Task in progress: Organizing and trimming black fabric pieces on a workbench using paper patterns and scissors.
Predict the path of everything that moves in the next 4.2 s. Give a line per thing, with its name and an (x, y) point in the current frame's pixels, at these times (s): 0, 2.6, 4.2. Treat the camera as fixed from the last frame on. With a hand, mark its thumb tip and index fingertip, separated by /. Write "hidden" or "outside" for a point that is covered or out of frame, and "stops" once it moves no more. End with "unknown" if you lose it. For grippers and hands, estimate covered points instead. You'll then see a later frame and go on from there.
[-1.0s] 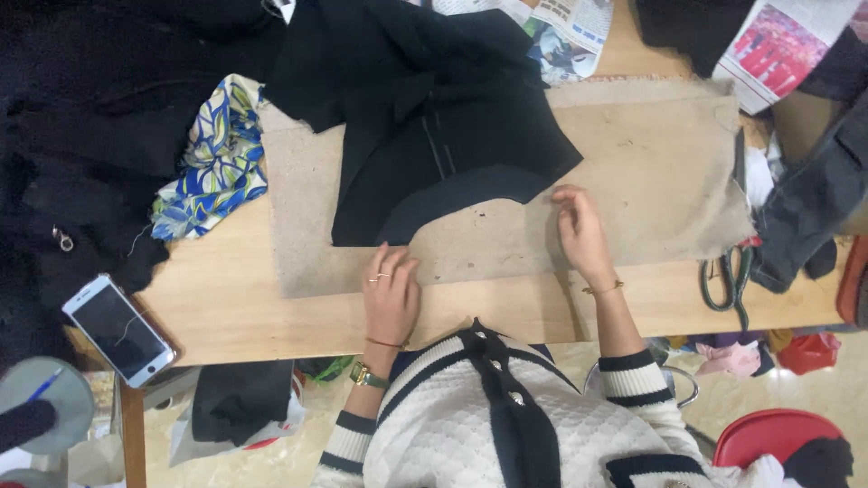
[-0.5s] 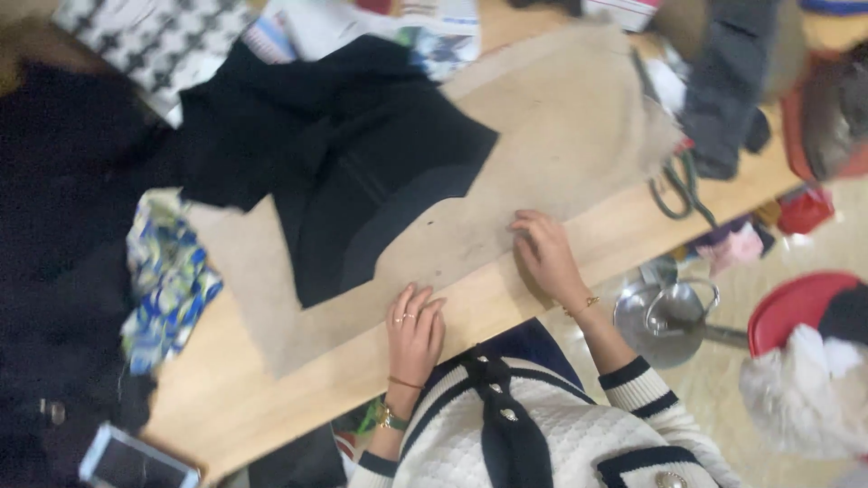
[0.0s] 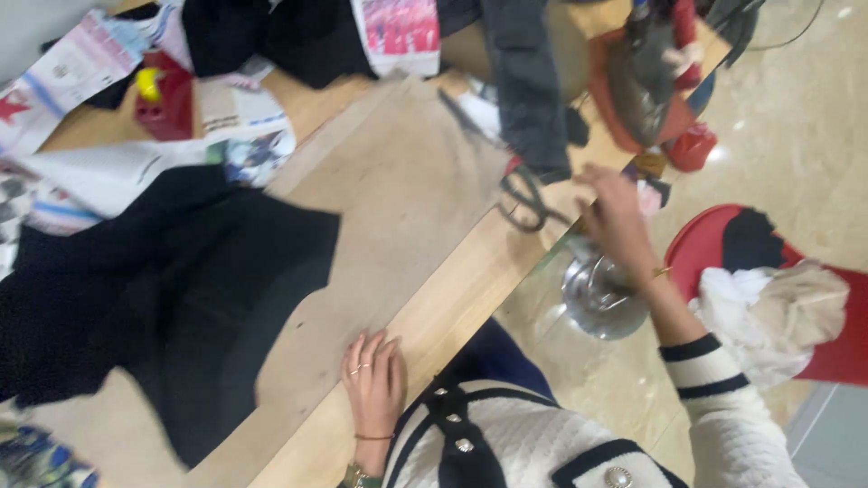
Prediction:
left hand: (395, 356)/(397, 342) (434, 303)/(429, 291) (446, 302)/(434, 293)
right hand: (579, 200)/(576, 181) outside unknown

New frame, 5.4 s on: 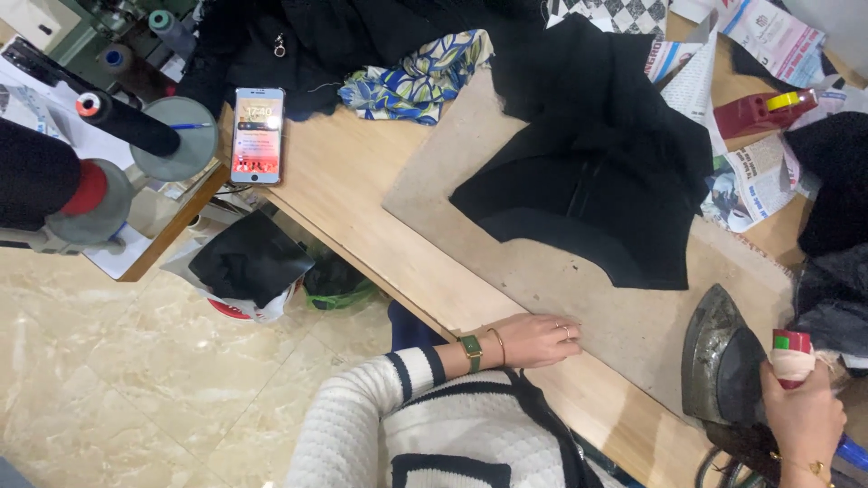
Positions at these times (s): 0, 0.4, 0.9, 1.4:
left hand: (568, 346)/(569, 348) (554, 344)/(558, 340) (579, 347)/(582, 337) (575, 354)/(587, 339)
right hand: (765, 367)/(803, 369) (766, 364)/(804, 376) (771, 362)/(824, 361) (767, 358)/(817, 357)

